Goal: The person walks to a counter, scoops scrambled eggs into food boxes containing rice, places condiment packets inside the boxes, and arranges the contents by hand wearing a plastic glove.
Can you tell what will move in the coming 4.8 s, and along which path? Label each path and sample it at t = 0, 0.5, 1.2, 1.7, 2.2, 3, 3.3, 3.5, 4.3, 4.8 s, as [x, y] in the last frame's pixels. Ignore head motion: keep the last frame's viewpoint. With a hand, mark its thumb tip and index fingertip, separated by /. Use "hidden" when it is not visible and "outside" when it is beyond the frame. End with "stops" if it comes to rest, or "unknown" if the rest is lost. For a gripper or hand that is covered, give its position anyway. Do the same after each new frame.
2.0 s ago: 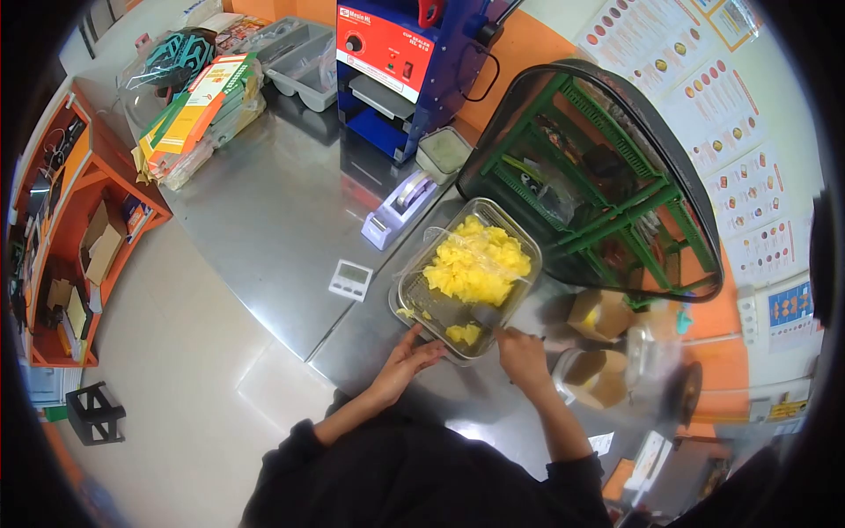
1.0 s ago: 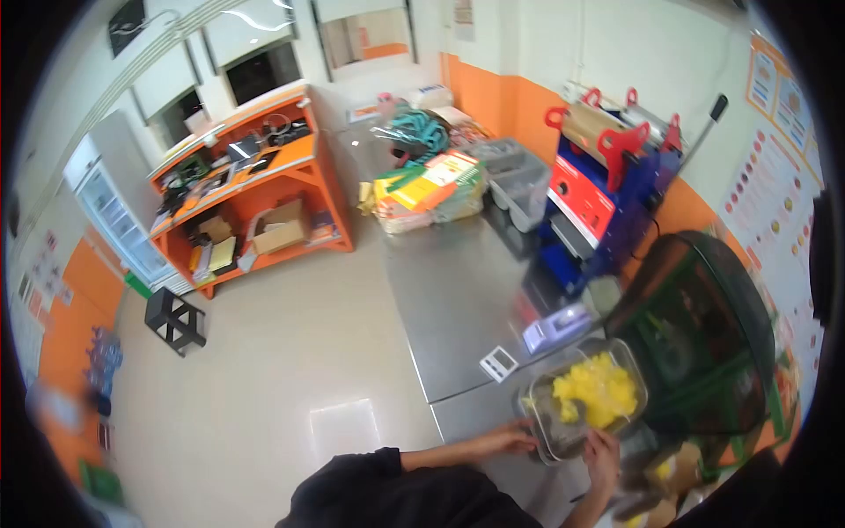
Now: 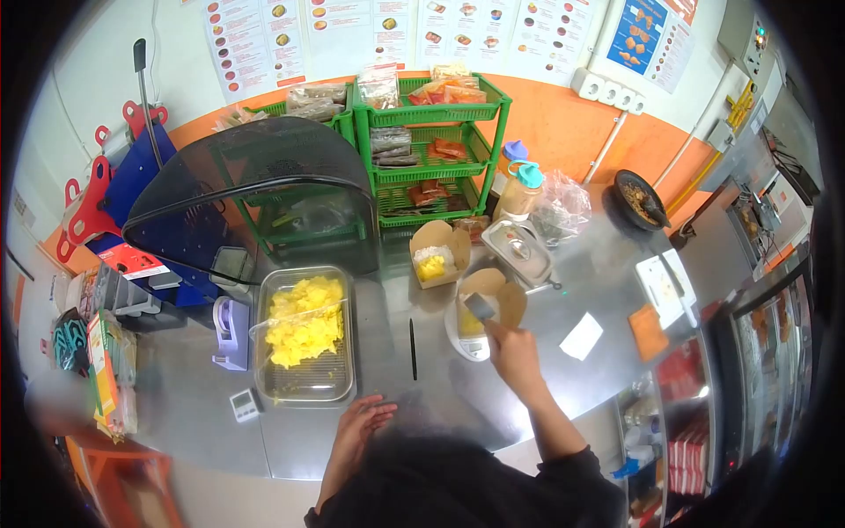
grey measuring scoop: [481, 309] [489, 309] [531, 291] [496, 295] [542, 259] [477, 277] [488, 284] [496, 280] [362, 118] [285, 354]
brown paper food box with rice: [490, 302] [490, 302] [490, 302] [490, 302] [487, 309] [433, 323] [442, 324] [453, 318] stops
portion of scrambled egg: [471, 318] [471, 318] [471, 318] [471, 318] [475, 310] [420, 332] [428, 336] [440, 330] stops
left hand: [373, 410]/[380, 398] [373, 408]/[380, 397] [397, 398]/[401, 388] [427, 363]/[429, 352] [461, 312]/[447, 298] [408, 330]/[402, 321] [416, 334]/[406, 321] [429, 327]/[417, 314] [268, 319]/[269, 303] [257, 327]/[254, 321]
right hand: [490, 333]/[489, 326] [501, 327]/[498, 322] [552, 318]/[545, 313] [516, 328]/[511, 314] [552, 292]/[552, 290] [465, 319]/[470, 311] [473, 323]/[477, 315] [482, 319]/[487, 311] [370, 226]/[373, 183] [322, 357]/[300, 346]

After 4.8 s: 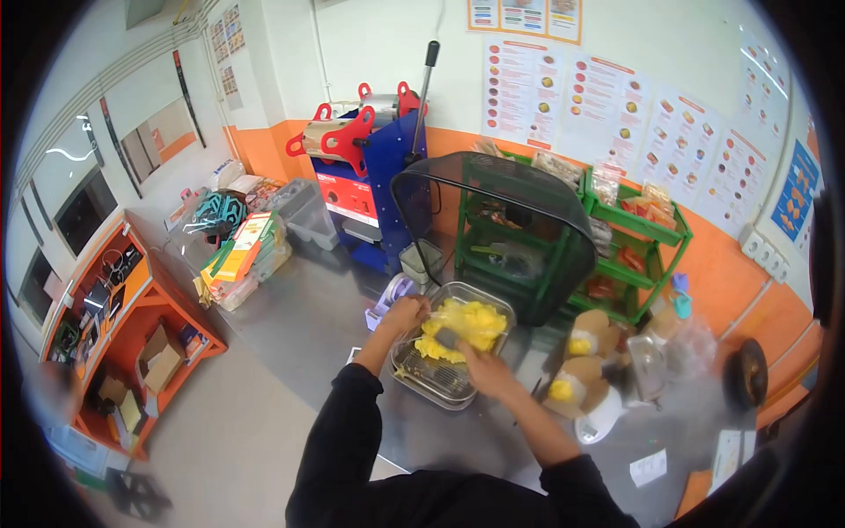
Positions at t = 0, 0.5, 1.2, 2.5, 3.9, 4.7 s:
grey measuring scoop: [449, 339] [435, 369] stops
clear plastic wrap: [465, 314] [454, 316] [448, 342] [453, 346] stops
left hand: [426, 311]/[426, 306] [424, 315]/[424, 311] [397, 370]/[405, 363] [416, 354]/[407, 349] [376, 356]/[375, 352] [382, 358]/[389, 350]
right hand: [471, 360]/[461, 341] [462, 311]/[460, 298] [473, 392]/[474, 391] [469, 411]/[469, 411] stops

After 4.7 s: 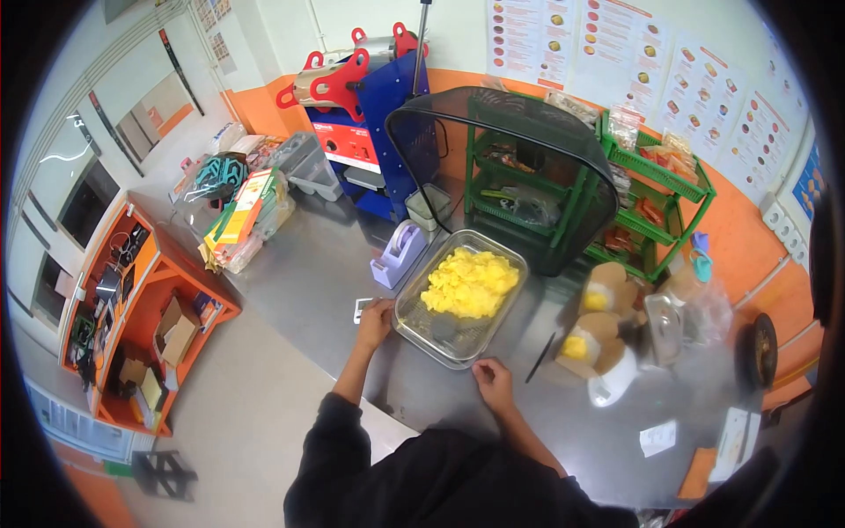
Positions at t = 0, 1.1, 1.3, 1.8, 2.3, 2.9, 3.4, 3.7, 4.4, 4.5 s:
black mesh food cover: [504, 176] [504, 176] [488, 182] [453, 310] [466, 304] stops
left hand: [388, 311]/[395, 302] [424, 355]/[418, 343] [427, 352]/[428, 339] [338, 355]/[361, 351] [368, 350]/[378, 350] [494, 289]/[480, 253] [502, 291]/[489, 262] unknown
right hand: [477, 366]/[477, 367] [615, 193]/[660, 151] [600, 222]/[583, 161] [483, 416]/[463, 411] [534, 419]/[543, 409] [724, 331]/[728, 316] [699, 323]/[699, 313] [696, 328]/[696, 318] [741, 299]/[755, 284] [749, 299]/[764, 284]

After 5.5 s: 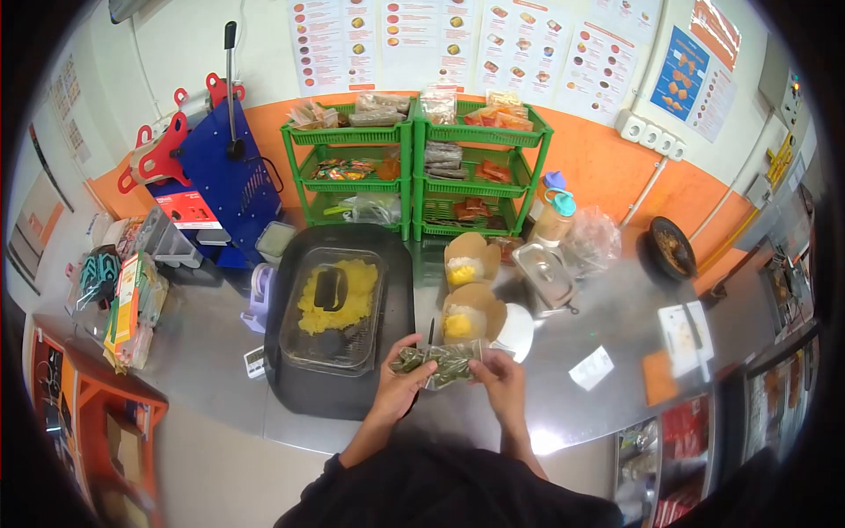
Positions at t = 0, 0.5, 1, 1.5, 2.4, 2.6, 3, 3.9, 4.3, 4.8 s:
small clear packet of green condiment: [454, 364] [413, 371] [495, 382] [469, 383] [458, 306] [458, 306] [461, 312] stops
small clear packet of green condiment: [411, 360] [403, 372] [472, 382] [454, 393] [423, 375] [426, 375] [427, 369] [630, 392] [480, 399] [453, 366]
left hand: [432, 364]/[424, 341] [422, 363]/[426, 349] [493, 387]/[499, 371] [458, 377]/[472, 373] [434, 370]/[440, 361] [437, 372]/[443, 363] [435, 371]/[439, 350] [408, 354]/[415, 334] [448, 377]/[457, 351] [453, 353]/[459, 348]
right hand: [472, 362]/[472, 356] [545, 363]/[548, 358] [510, 367]/[503, 356] [489, 384]/[478, 367] [465, 306]/[460, 303] [466, 308]/[460, 302] [476, 314]/[459, 299] [561, 383]/[554, 385] [491, 393]/[493, 393] [472, 366]/[462, 350]

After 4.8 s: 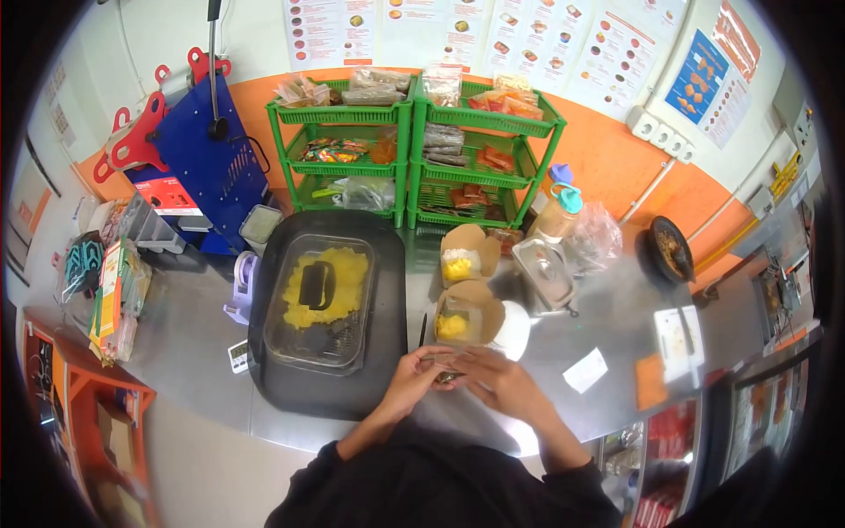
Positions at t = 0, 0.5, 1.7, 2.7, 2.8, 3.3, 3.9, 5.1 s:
small clear packet of green condiment: [448, 374] [473, 251] [458, 255] stops
left hand: [449, 361]/[455, 355] [417, 339]/[434, 331] [347, 346]/[349, 326] [331, 299]/[314, 273] [331, 300]/[315, 273] stops
right hand: [469, 379]/[460, 363] [485, 265]/[476, 251] [626, 384]/[632, 374] [598, 428]/[608, 434] stops

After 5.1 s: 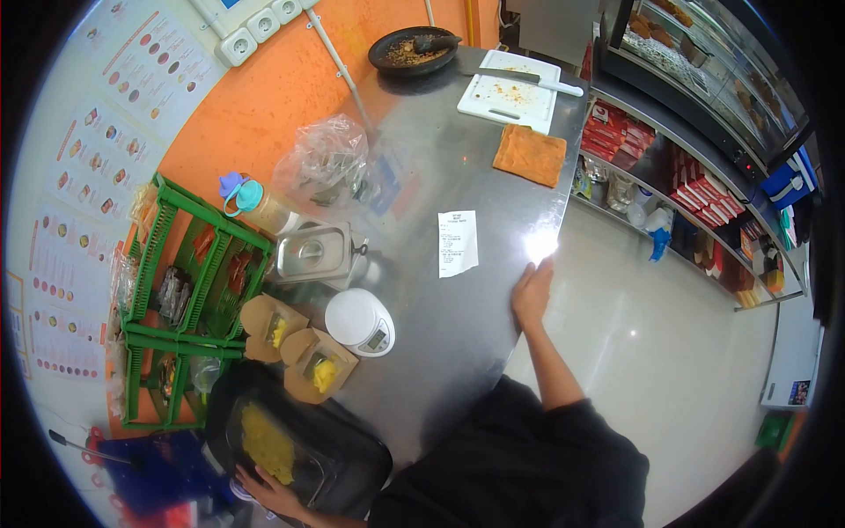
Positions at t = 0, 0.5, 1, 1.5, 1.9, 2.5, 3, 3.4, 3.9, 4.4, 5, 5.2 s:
left hand: [257, 468]/[238, 466] [257, 469]/[237, 465] [256, 468]/[237, 466] [256, 469]/[237, 467] [256, 472]/[238, 470] [259, 476]/[238, 473] [258, 479]/[236, 479] [256, 483]/[236, 483] [258, 482]/[237, 483] outside [324, 527]/[345, 516] outside
right hand: [533, 265]/[551, 253] [533, 265]/[550, 252] [533, 265]/[551, 252] [533, 266]/[552, 252] [536, 268]/[553, 252] [468, 302]/[477, 285] [289, 330]/[283, 327] [276, 316]/[278, 308] [275, 309]/[270, 302] [280, 383]/[272, 384] [359, 439]/[356, 428] [360, 445]/[357, 438]

